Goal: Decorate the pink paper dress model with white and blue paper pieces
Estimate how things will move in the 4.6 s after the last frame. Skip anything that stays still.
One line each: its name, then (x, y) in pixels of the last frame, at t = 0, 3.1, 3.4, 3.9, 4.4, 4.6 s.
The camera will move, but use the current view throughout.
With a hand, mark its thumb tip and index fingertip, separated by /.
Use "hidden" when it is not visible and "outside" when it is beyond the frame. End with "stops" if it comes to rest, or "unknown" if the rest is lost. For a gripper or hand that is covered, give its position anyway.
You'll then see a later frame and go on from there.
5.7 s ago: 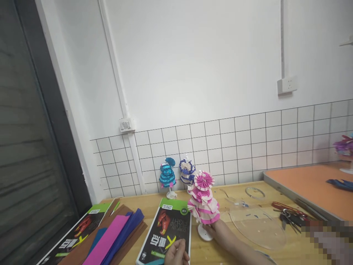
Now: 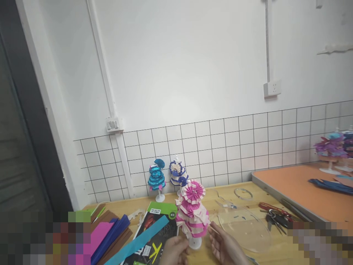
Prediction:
long light blue paper strip: (138, 241) outside outside outside outside outside
left hand: (189, 236)/(187, 245) outside outside outside outside outside

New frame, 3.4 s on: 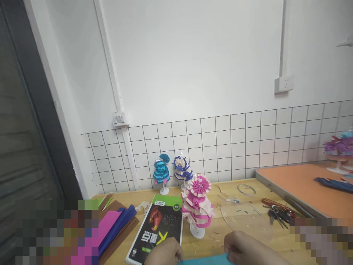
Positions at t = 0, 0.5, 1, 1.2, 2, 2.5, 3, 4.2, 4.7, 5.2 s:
long light blue paper strip: (203, 261) (206, 262) (205, 261) (202, 263) outside stops
left hand: outside/(183, 264) outside outside outside (169, 255)/(170, 243) (169, 250)/(170, 239) (172, 249)/(173, 236) (189, 216)/(188, 222) (187, 214)/(187, 221) (197, 220)/(195, 229)
right hand: (237, 257)/(228, 258) (247, 256)/(241, 256) (240, 251)/(234, 253) (240, 252)/(234, 255) (203, 175)/(200, 173) (193, 174)/(195, 180) (191, 173)/(196, 177) (189, 177)/(195, 180) (189, 178)/(196, 179) unknown

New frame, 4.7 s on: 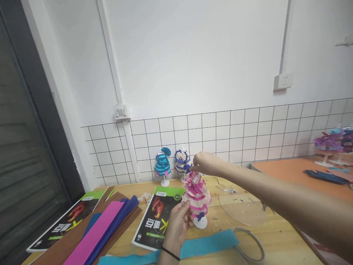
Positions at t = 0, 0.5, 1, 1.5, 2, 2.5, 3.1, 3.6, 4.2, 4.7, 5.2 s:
left hand: (190, 201)/(190, 207) (200, 205)/(197, 214) (200, 205)/(195, 215) (199, 206)/(195, 213) (202, 207)/(199, 215) (201, 206)/(197, 214) (202, 206)/(196, 215) (204, 208)/(198, 215) (204, 209)/(197, 215) (203, 208)/(198, 213) (191, 199)/(191, 210)

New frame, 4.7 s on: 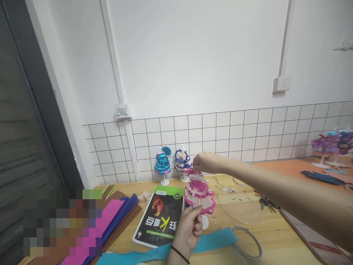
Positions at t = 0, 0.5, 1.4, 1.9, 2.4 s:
pink and white paper dress model: (200, 197) (199, 198) (200, 200) (200, 201) (202, 204)
left hand: (203, 206)/(198, 211) (192, 197)/(191, 207) (192, 198)/(188, 207) (193, 200)/(189, 207) (192, 199)/(191, 208)
right hand: (195, 168)/(197, 171) (195, 173)/(196, 177) (190, 179)/(193, 183) (189, 179)/(193, 181) (192, 177)/(196, 179)

